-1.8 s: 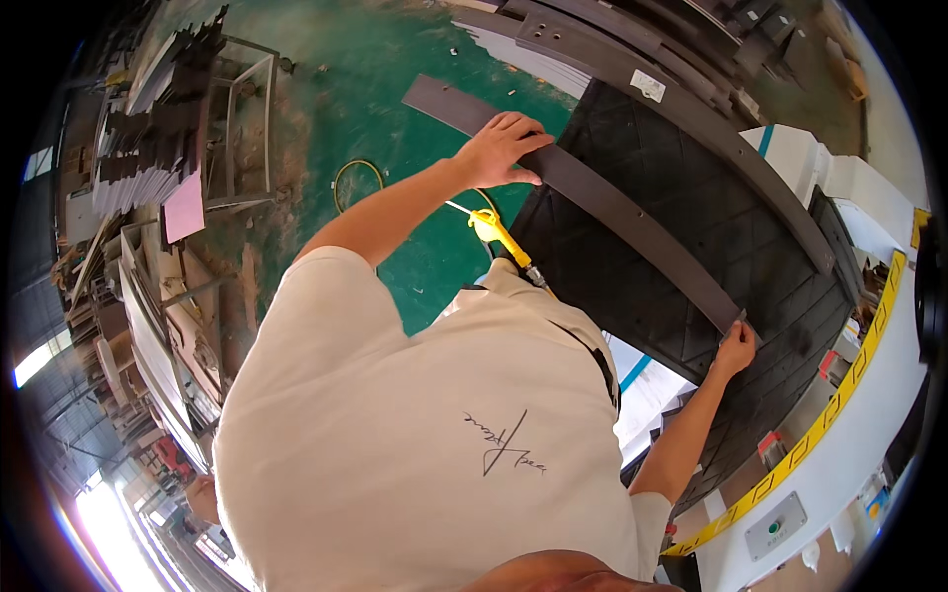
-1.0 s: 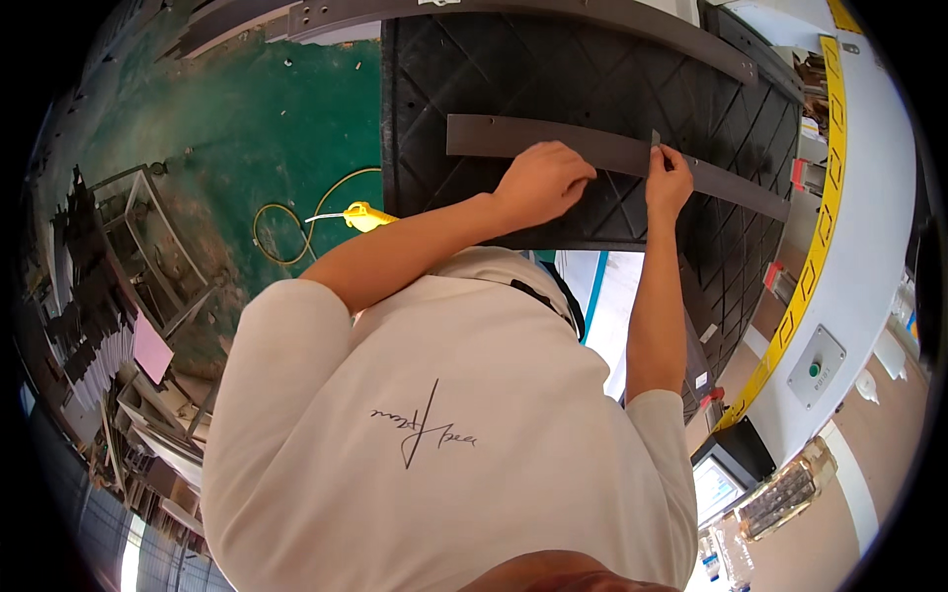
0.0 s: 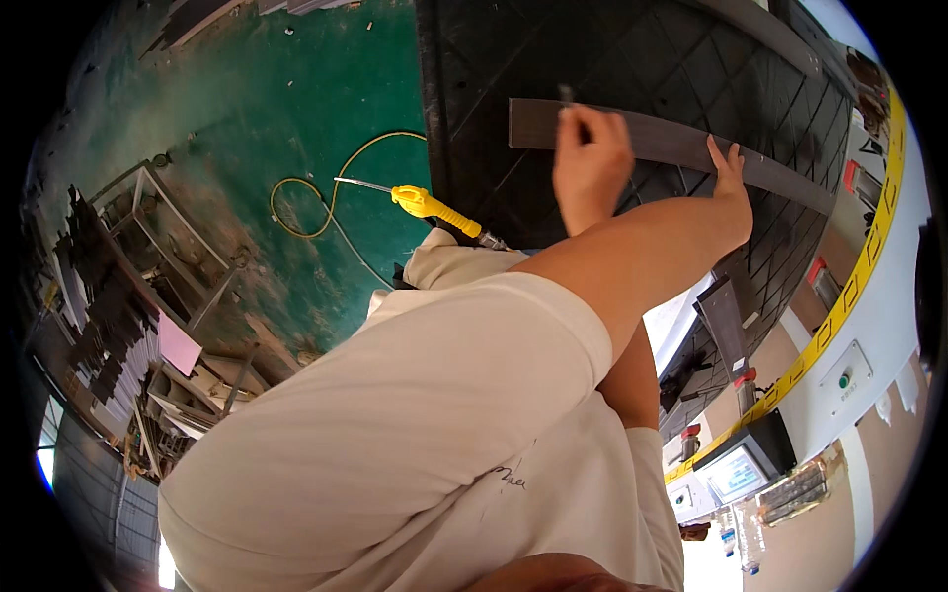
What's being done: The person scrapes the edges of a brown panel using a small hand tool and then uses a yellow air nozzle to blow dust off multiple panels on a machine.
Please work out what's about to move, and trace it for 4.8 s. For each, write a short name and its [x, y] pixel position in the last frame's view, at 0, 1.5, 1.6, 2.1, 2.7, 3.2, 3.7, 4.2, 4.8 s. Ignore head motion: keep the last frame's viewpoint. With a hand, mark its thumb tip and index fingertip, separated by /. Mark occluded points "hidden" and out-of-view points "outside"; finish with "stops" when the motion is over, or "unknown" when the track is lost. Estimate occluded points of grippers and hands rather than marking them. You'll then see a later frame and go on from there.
long brown panel: [681, 145] [686, 143] [683, 142] [678, 151] [678, 150] [678, 153] [664, 142] [649, 123] [644, 128]
small metal scraper blade: [566, 98] [529, 167] [523, 157] [509, 187] [511, 196] [517, 203] [631, 276] [686, 155] [790, 195]
left hand: [706, 232]/[729, 189] [713, 175]/[735, 164] [716, 177]/[739, 165] [716, 182]/[738, 168] [715, 180]/[737, 166] [717, 177]/[735, 164] [677, 172]/[697, 149] [485, 101]/[483, 64] [354, 89]/[308, 79]
right hand: [567, 116]/[569, 117] [535, 170]/[527, 170] [526, 157]/[522, 154] [521, 156]/[518, 156] [520, 156]/[514, 165] [523, 167]/[520, 174] [645, 253]/[637, 248] [692, 166]/[693, 156] [789, 198]/[788, 200]

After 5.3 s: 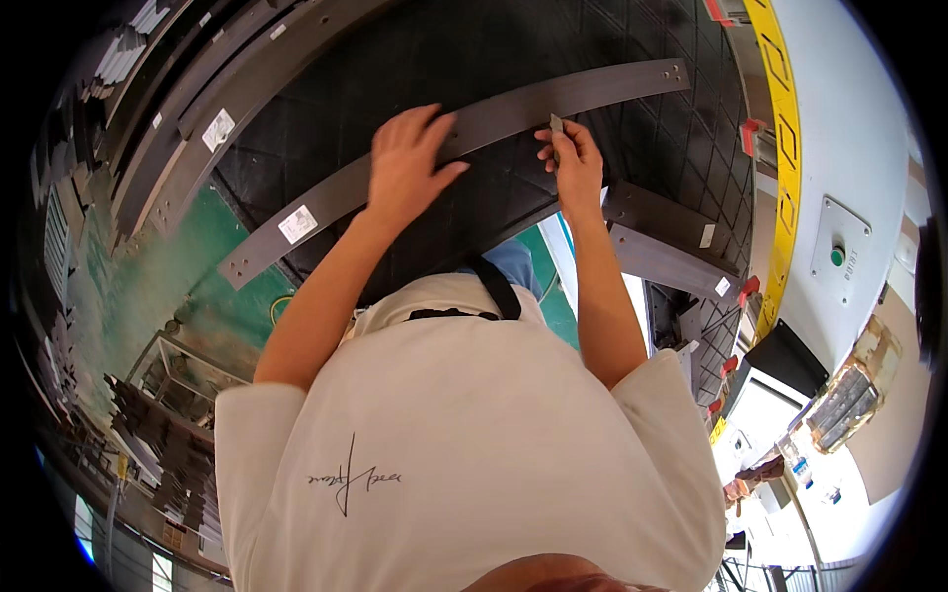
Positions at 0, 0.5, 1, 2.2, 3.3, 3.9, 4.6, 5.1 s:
long brown panel: [459, 132] [419, 153] [422, 155] [427, 149] [422, 113] [422, 113] [422, 113] [425, 123]
small metal scraper blade: [557, 129] [503, 153] [500, 157] [514, 144] [869, 311] hidden hidden hidden
yellow air blow gun: [349, 291] [349, 291] [349, 291] hidden [331, 281] [342, 287] [316, 248] [416, 234]
left hand: [447, 159]/[440, 116] [412, 181]/[399, 143] [411, 179]/[399, 143] [413, 177]/[401, 142] [350, 302]/[345, 283] [332, 302]/[322, 295] [260, 257]/[258, 263] [218, 260]/[206, 256]
right hand: [561, 129]/[553, 123] [507, 154]/[503, 155] [500, 157]/[503, 161] [512, 145]/[517, 149] [863, 318]/[872, 322] [408, 290]/[408, 275] [313, 320]/[305, 312] [404, 305]/[408, 303]

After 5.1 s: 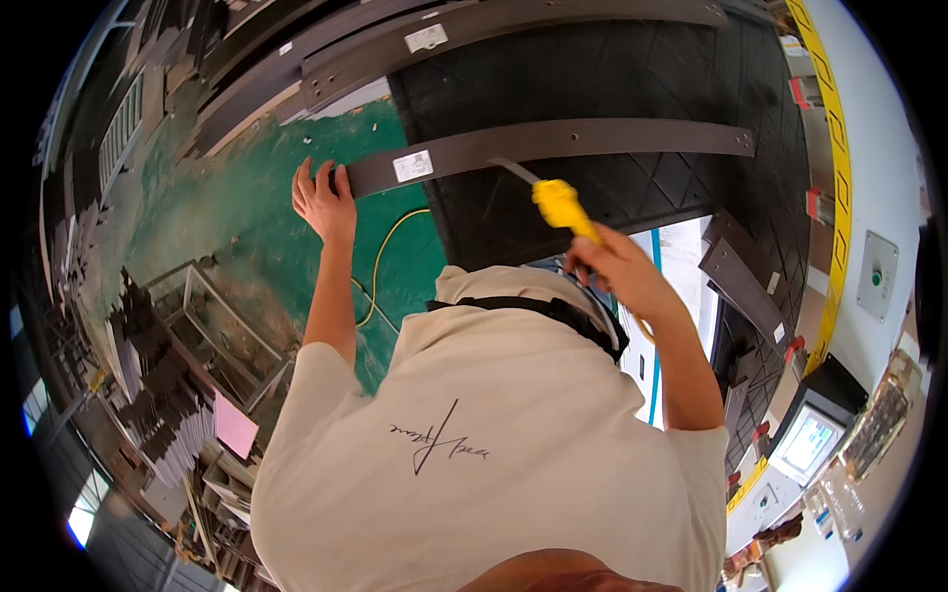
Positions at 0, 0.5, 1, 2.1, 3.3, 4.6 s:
long brown panel: [548, 139] [545, 122] [583, 69] [607, 23] stops
yellow air blow gun: [561, 207] [770, 228] [700, 285] [721, 299] [828, 331] [675, 315]
left hand: [345, 168]/[331, 160] [484, 164]/[481, 127] [585, 134]/[585, 94] [627, 74]/[634, 41] stops
right hand: [579, 237]/[570, 245] [756, 242]/[743, 250] [684, 316]/[678, 279] [702, 319]/[698, 289] [804, 324]/[814, 306] [660, 341]/[666, 317]

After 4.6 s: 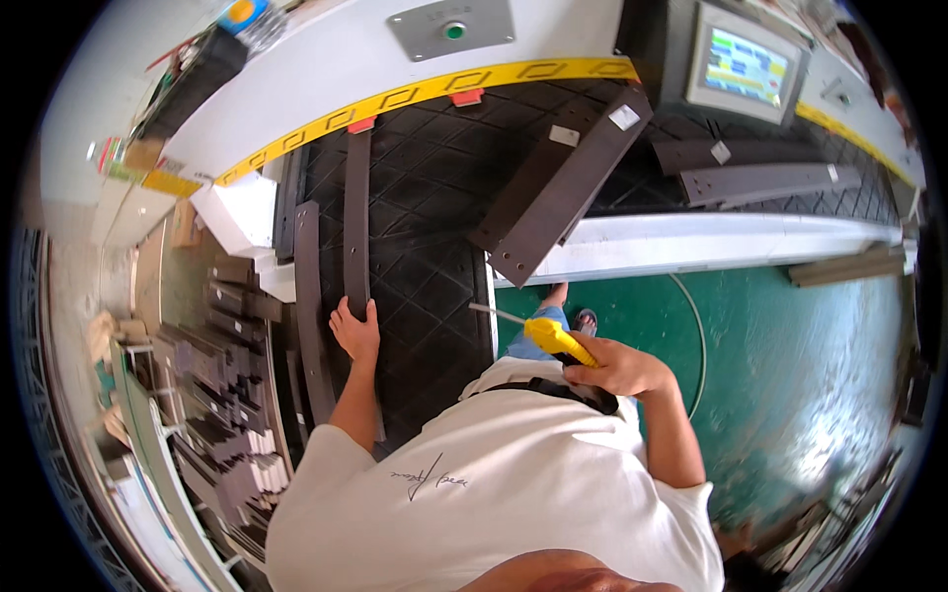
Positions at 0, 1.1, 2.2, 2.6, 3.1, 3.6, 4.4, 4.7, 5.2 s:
yellow air blow gun: [554, 339] [514, 297] [523, 302] [525, 302] [525, 300] [523, 310] [529, 312] [532, 308] [552, 310]
right hand: [566, 373]/[563, 339] [534, 310]/[518, 324] [540, 314]/[529, 325] [542, 317]/[530, 324] [543, 317]/[532, 321] [541, 329]/[532, 337] [548, 328]/[537, 337] [549, 325]/[542, 335] [579, 313]/[570, 315]

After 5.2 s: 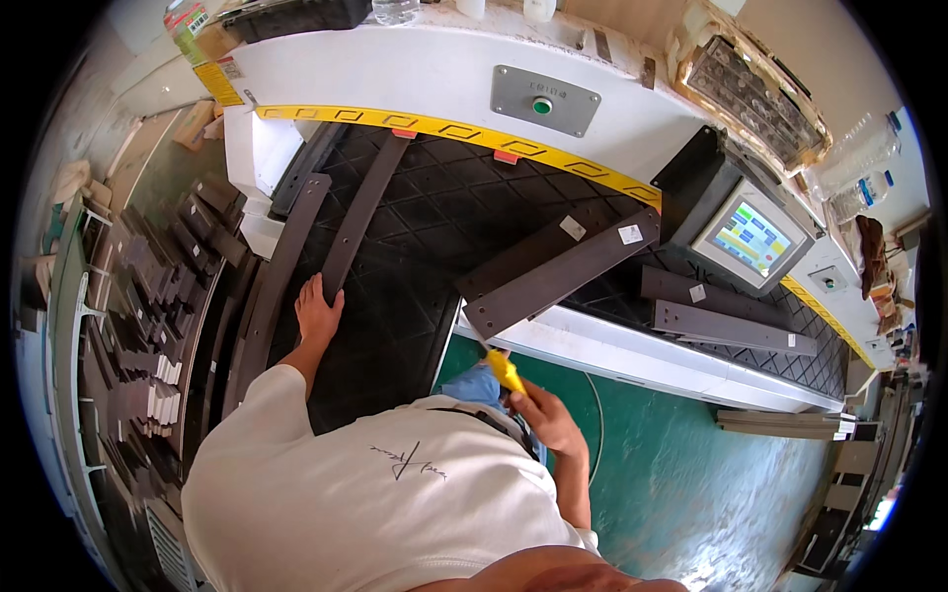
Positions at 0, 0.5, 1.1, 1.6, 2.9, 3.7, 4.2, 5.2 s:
long brown panel: [339, 259] [352, 236] [355, 271] [358, 350] [445, 347] [356, 294] [359, 269] [343, 262]
yellow air blow gun: [504, 371] [532, 355] [471, 335] [465, 237] [654, 454] [488, 452] [595, 440] [573, 266]
left hand: [339, 293]/[318, 273] [358, 255]/[334, 236] [366, 283]/[341, 261] [362, 373]/[336, 349] [416, 351]/[451, 328] [352, 351]/[321, 319] [355, 347]/[331, 329] [333, 341]/[314, 322]
right hand: [526, 383]/[516, 382] [532, 379]/[518, 378] [482, 350]/[480, 370] [470, 245]/[472, 265] [635, 451]/[641, 425] [479, 469]/[473, 462] [574, 463]/[572, 450] [578, 284]/[546, 271]

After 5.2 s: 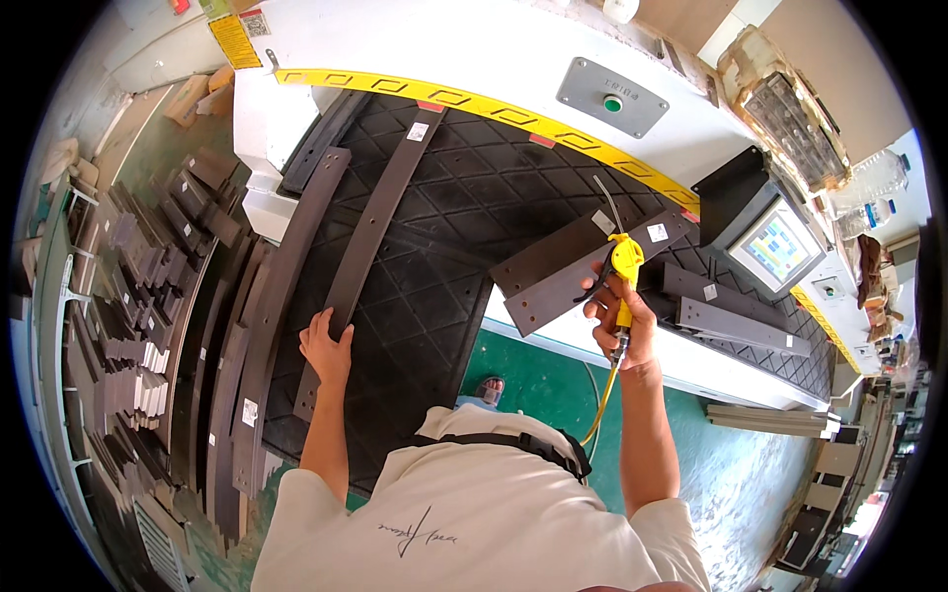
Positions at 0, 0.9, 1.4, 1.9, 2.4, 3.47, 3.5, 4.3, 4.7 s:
long brown panel: [363, 244] [363, 245] [361, 250] [358, 260] [357, 265] [361, 248] stops
yellow air blow gun: [627, 262] [635, 191] [635, 179] [558, 327] [530, 398] [543, 399] [539, 399] [655, 412] [567, 449]
left hand: [350, 329]/[329, 309] [348, 329]/[329, 308] [349, 326]/[329, 306] [351, 323]/[331, 304] [353, 320]/[329, 301] [349, 308]/[326, 298] stops
right hand: [633, 281]/[598, 265] [623, 201]/[604, 200] [621, 186]/[605, 191] [562, 336]/[540, 355] [537, 410]/[529, 415] [564, 416]/[529, 422] [559, 418]/[526, 426] [639, 433]/[622, 431] [579, 477]/[563, 458]

